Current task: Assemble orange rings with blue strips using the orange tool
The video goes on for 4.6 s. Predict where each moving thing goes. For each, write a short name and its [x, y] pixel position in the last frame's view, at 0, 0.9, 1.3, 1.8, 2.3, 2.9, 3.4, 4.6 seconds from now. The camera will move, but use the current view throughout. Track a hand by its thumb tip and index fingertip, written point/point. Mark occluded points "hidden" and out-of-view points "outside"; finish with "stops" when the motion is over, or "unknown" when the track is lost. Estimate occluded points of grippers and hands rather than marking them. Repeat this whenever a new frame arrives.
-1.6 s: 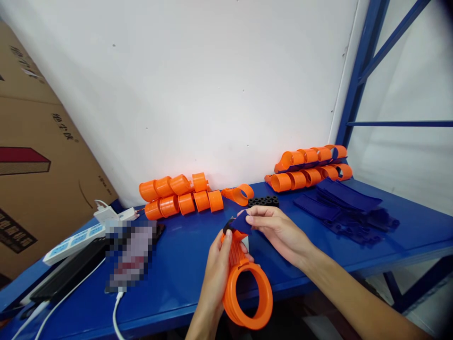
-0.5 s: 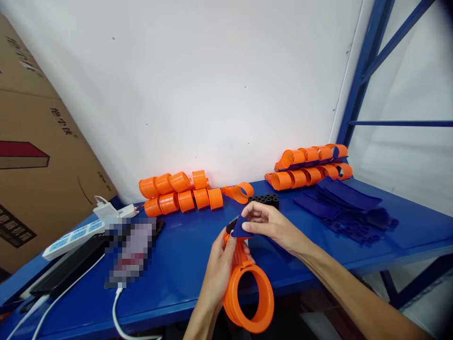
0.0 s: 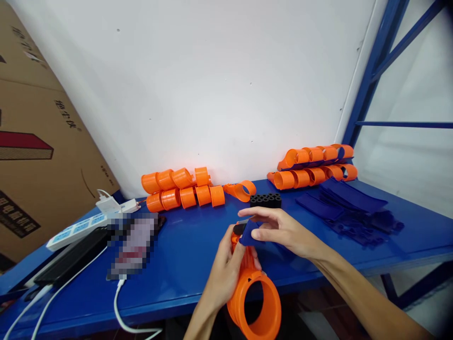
orange ring dispenser body: [251, 291] [243, 261] [248, 274] [256, 270] [259, 267] [259, 267] [260, 274] [234, 270]
small blue end cap: [250, 234] [220, 217] [217, 226] [221, 227] [220, 229] [221, 230] [224, 232] [211, 227]
curved blue strip: hidden [270, 224] [277, 229] [256, 229] [255, 228] [254, 229] [243, 231] [243, 249]
left hand: [247, 235]/[250, 227] [227, 228]/[236, 228] [225, 225]/[238, 226] [232, 227]/[234, 229] [231, 230]/[235, 226] [231, 230]/[236, 229] [236, 232]/[234, 230] [221, 222]/[232, 228]
right hand: [251, 235]/[240, 216] [273, 233]/[278, 221] [285, 229]/[281, 221] [272, 232]/[262, 230] [272, 231]/[261, 228] [271, 233]/[258, 228] [265, 242]/[244, 228] [235, 301]/[229, 268]

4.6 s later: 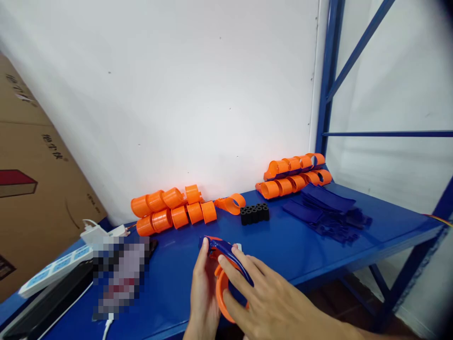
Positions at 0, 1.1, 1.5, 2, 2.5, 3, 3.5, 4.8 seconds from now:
orange ring dispenser body: [226, 283] [253, 184] [253, 180] [253, 190] [252, 189] [254, 190] stops
orange ring dispenser body: [231, 204] [231, 204] [231, 204] [231, 204] [231, 204] [231, 204] [231, 190] [230, 276]
curved blue strip: [234, 262] [244, 190] [248, 191] hidden hidden hidden hidden hidden
left hand: [213, 237]/[223, 243] [217, 238]/[228, 233] [222, 239]/[231, 237] [223, 238]/[232, 236] [225, 239]/[233, 237] [224, 240]/[233, 238] [216, 238]/[225, 234] [221, 238]/[233, 248]
right hand: [229, 315]/[221, 282] [267, 191]/[270, 175] [255, 176]/[260, 171] [252, 186]/[256, 182] [252, 186]/[255, 182] [238, 189]/[241, 187] [234, 195]/[241, 194] [296, 211]/[297, 211]

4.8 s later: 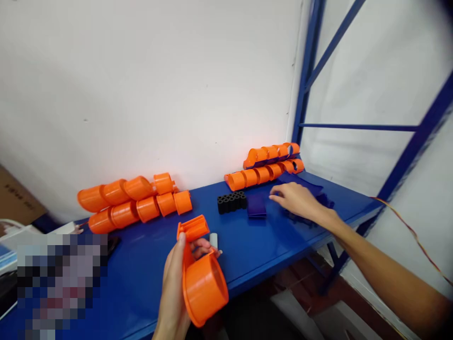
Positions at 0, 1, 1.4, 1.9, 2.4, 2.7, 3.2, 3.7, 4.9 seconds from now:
orange ring dispenser body: [200, 274] [200, 279] [200, 282] [183, 280] [182, 280] [185, 281] [201, 289] [203, 288] [207, 288]
small blue end cap: hidden [277, 226] [275, 226] [247, 229] [246, 232] stops
small metal blade: hidden hidden hidden [212, 245] [210, 245] [211, 242] [228, 215] [226, 213] [202, 219]
left hand: [190, 234]/[204, 244] [191, 233]/[205, 243] [190, 234]/[204, 242] [165, 244]/[181, 240] [168, 238]/[182, 247] [171, 238]/[186, 247] [191, 234]/[210, 247] [192, 234]/[210, 248] [196, 235]/[208, 235]
right hand: [271, 200]/[272, 200] [276, 216]/[271, 218] [269, 230]/[272, 229] [239, 226]/[238, 221] [215, 254]/[214, 251] [215, 244]/[217, 243] [235, 209]/[234, 216] [235, 210]/[234, 218] [228, 229]/[213, 219]

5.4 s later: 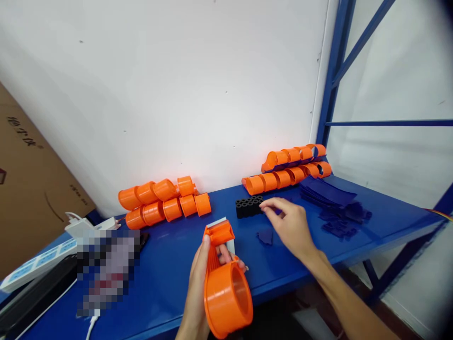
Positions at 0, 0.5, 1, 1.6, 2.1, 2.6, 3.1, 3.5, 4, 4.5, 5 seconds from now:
orange ring dispenser body: [226, 285] [222, 285] [225, 288] [233, 293] [231, 288] [232, 289] [232, 287] [235, 290] [236, 300] [235, 303] [231, 309]
small blue end cap: [265, 237] [265, 237] [265, 237] [265, 237] [265, 237] [266, 247] [269, 236] [269, 234] [260, 234] [248, 239] [243, 237]
small metal blade: [216, 222] [211, 223] [214, 226] [211, 231] hidden hidden hidden hidden hidden hidden hidden
black roller: hidden [260, 202] [224, 229] [215, 237] [206, 235] [206, 236] [209, 233] [214, 234] [225, 238] [227, 240] [226, 242]
left hand: [210, 235]/[226, 257] [207, 234]/[222, 256] [208, 237]/[226, 254] [225, 244]/[228, 240] [210, 237]/[223, 237] [211, 237]/[224, 236] [215, 237]/[226, 237] [220, 237]/[230, 237] [230, 242]/[235, 237] [233, 244]/[238, 240] [233, 244]/[239, 251]
right hand: [264, 209]/[257, 209] [263, 204]/[263, 202] [235, 232]/[236, 234] [230, 239]/[224, 235] [256, 224]/[250, 216] [258, 252]/[253, 240] [273, 240]/[272, 231] [265, 237]/[263, 226] [262, 234]/[249, 225] [252, 249]/[236, 230] [257, 245]/[230, 240]

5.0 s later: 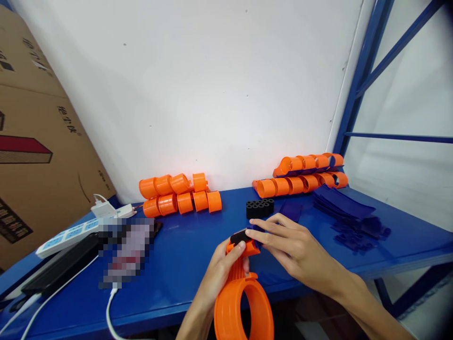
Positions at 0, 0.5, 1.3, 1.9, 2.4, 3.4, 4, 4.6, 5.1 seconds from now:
orange ring dispenser body: [242, 298] [237, 296] [242, 292] [243, 292] [247, 292] [255, 290] [253, 291] [248, 293] [252, 289]
small blue end cap: [256, 234] [245, 240] [239, 232] [239, 231] [242, 230] [246, 230] [243, 228] stops
black roller: [239, 237] [234, 235] [230, 233] stops
left hand: [247, 239]/[252, 247] [242, 239]/[244, 248] [241, 236]/[242, 245] [240, 234]/[242, 246] [241, 234]/[243, 237] [241, 235]/[242, 239] [239, 234]/[241, 238] [240, 235]/[242, 243] [239, 235]/[242, 236]
right hand: [271, 243]/[246, 234] [260, 253]/[240, 229] [249, 244]/[238, 217] [246, 240]/[235, 216] [254, 241]/[240, 218] [259, 243]/[243, 219] [257, 241]/[242, 219] [260, 247]/[245, 225] [256, 248]/[242, 223]

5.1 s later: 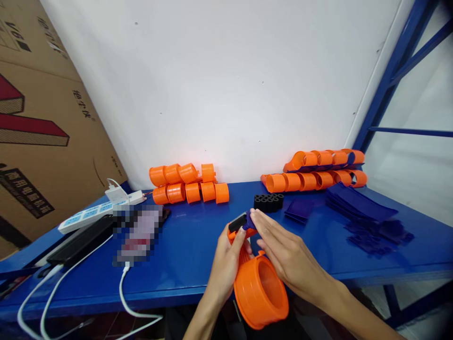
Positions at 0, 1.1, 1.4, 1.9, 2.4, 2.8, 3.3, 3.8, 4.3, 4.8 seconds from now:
orange ring dispenser body: [258, 281] [250, 267] [248, 263] [248, 272] [249, 273] [256, 277] [258, 280] [266, 289] [274, 295] [278, 298]
small blue end cap: [250, 221] [236, 216] [232, 213] [225, 222] [228, 223] [234, 227] [235, 228] [247, 240] [245, 240] [250, 243]
curved blue strip: hidden [365, 199] [365, 199] [317, 199] [275, 228] [274, 234] [270, 236] [274, 242] [273, 247] [276, 249]
left hand: [247, 228]/[250, 228] [242, 224]/[243, 227] [240, 225]/[241, 224] [233, 222]/[244, 224] [236, 222]/[246, 227] [244, 227]/[244, 227] [247, 229]/[247, 228] [259, 241]/[248, 223] [261, 240]/[250, 231] [266, 242]/[255, 237]
right hand: [265, 242]/[252, 216] [288, 226]/[274, 207] [310, 205]/[319, 215] [325, 199]/[324, 200] [288, 226]/[276, 221] [287, 234]/[281, 239] [283, 238]/[276, 246] [281, 245]/[273, 251] [285, 248]/[261, 238] [286, 252]/[263, 240]

